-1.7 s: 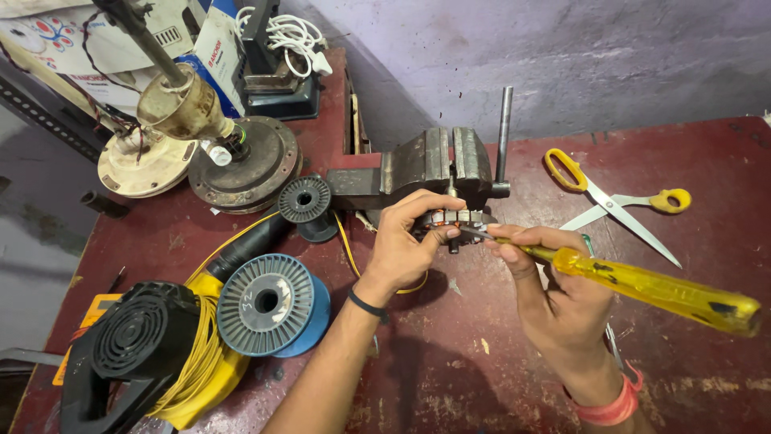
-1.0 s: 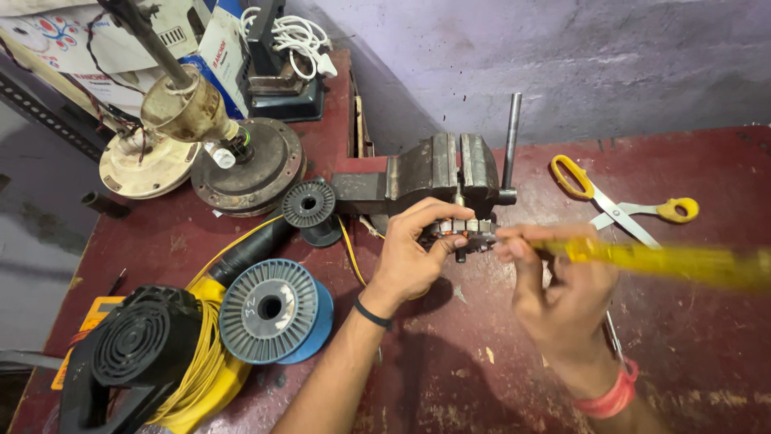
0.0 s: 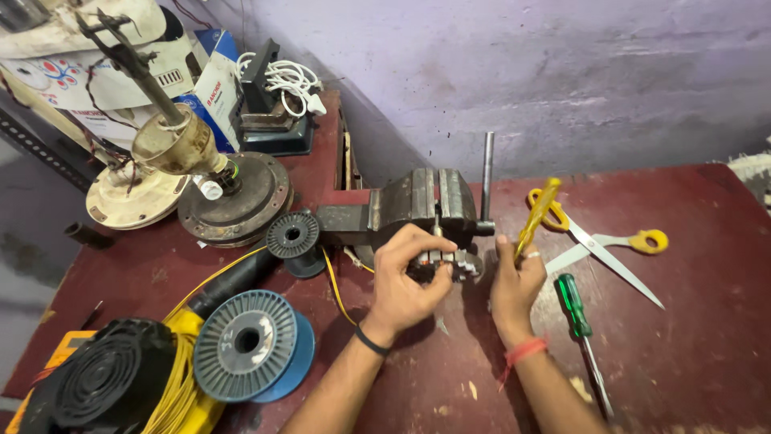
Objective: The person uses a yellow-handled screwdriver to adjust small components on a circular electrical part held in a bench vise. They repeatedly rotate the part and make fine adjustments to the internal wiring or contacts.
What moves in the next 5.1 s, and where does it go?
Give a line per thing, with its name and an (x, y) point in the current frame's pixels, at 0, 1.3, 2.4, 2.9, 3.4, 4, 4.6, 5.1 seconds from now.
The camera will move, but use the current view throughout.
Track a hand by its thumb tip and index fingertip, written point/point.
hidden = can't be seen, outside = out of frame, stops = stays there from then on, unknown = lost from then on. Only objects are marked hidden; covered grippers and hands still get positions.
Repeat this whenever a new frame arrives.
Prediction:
yellow-handled screwdriver: (528, 235) (486, 266) (481, 310) (490, 341) (486, 360) stops
round slotted motor stator: (448, 262) (457, 244) (454, 208) (450, 203) (447, 202) (449, 219) (441, 217) (442, 217)
left hand: (448, 266)/(451, 247) (459, 241)/(463, 218) (458, 194)/(463, 171) (433, 184)/(458, 166) (419, 209)/(402, 174) (432, 309)/(428, 274) (436, 192)/(457, 162) (449, 192)/(486, 172)
right hand: (503, 239)/(506, 256) (504, 235)/(496, 251) (482, 232)/(507, 243) (498, 250)/(516, 267) (496, 237)/(513, 247) (458, 226)/(443, 214) (451, 215)/(455, 205) (453, 209)/(459, 198)

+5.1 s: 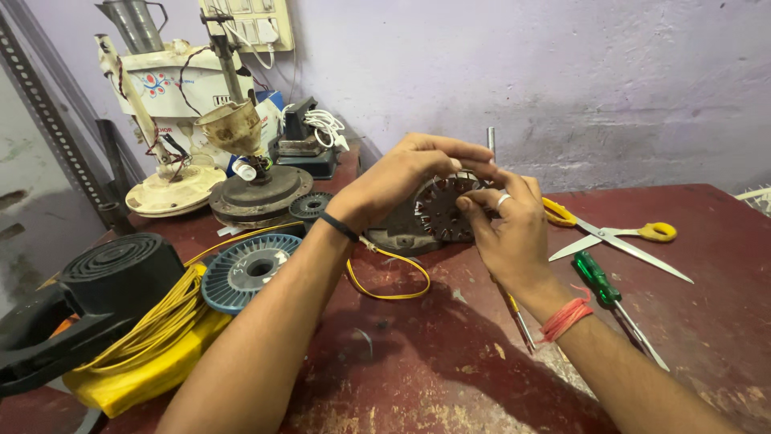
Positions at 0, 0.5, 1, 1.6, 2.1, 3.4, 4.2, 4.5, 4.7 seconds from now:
left hand: (459, 168)/(491, 158) (457, 129)/(480, 150) (466, 135)/(489, 156) (450, 152)/(473, 153) (460, 162)/(462, 162) (451, 178)/(462, 176) (471, 198)/(468, 176) (467, 197)/(464, 180) (467, 198)/(463, 180)
right hand: (463, 202)/(468, 192) (430, 237)/(427, 206) (438, 236)/(433, 198) (442, 228)/(445, 212) (442, 225)/(448, 217) (437, 248)/(450, 253) (429, 253)/(442, 256) (431, 258)/(448, 263) (432, 260)/(446, 264)

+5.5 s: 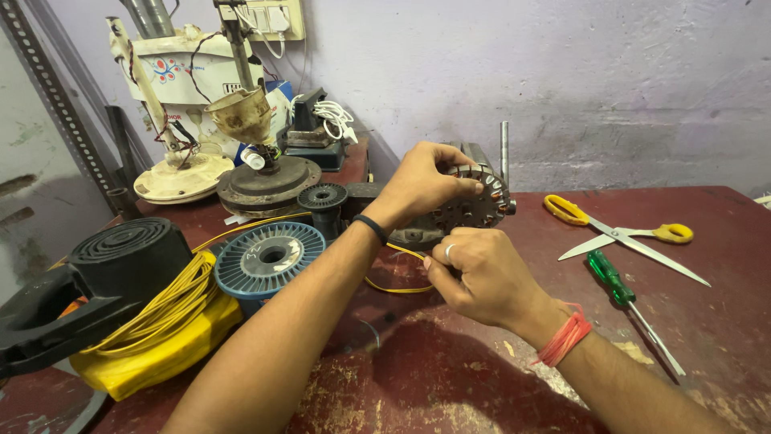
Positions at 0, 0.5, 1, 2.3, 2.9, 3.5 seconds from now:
yellow-handled screwdriver: hidden (511, 278) (511, 278) (511, 278) (577, 182) (534, 64)
left hand: (477, 189)/(472, 177) (478, 190)/(470, 179) (473, 185)/(481, 152) (470, 187)/(476, 165) stops
right hand: (428, 263)/(451, 274) (404, 298)/(426, 305) (384, 317)/(396, 310) (512, 249)/(541, 266) (566, 182)/(585, 189) (512, 95)/(517, 75)

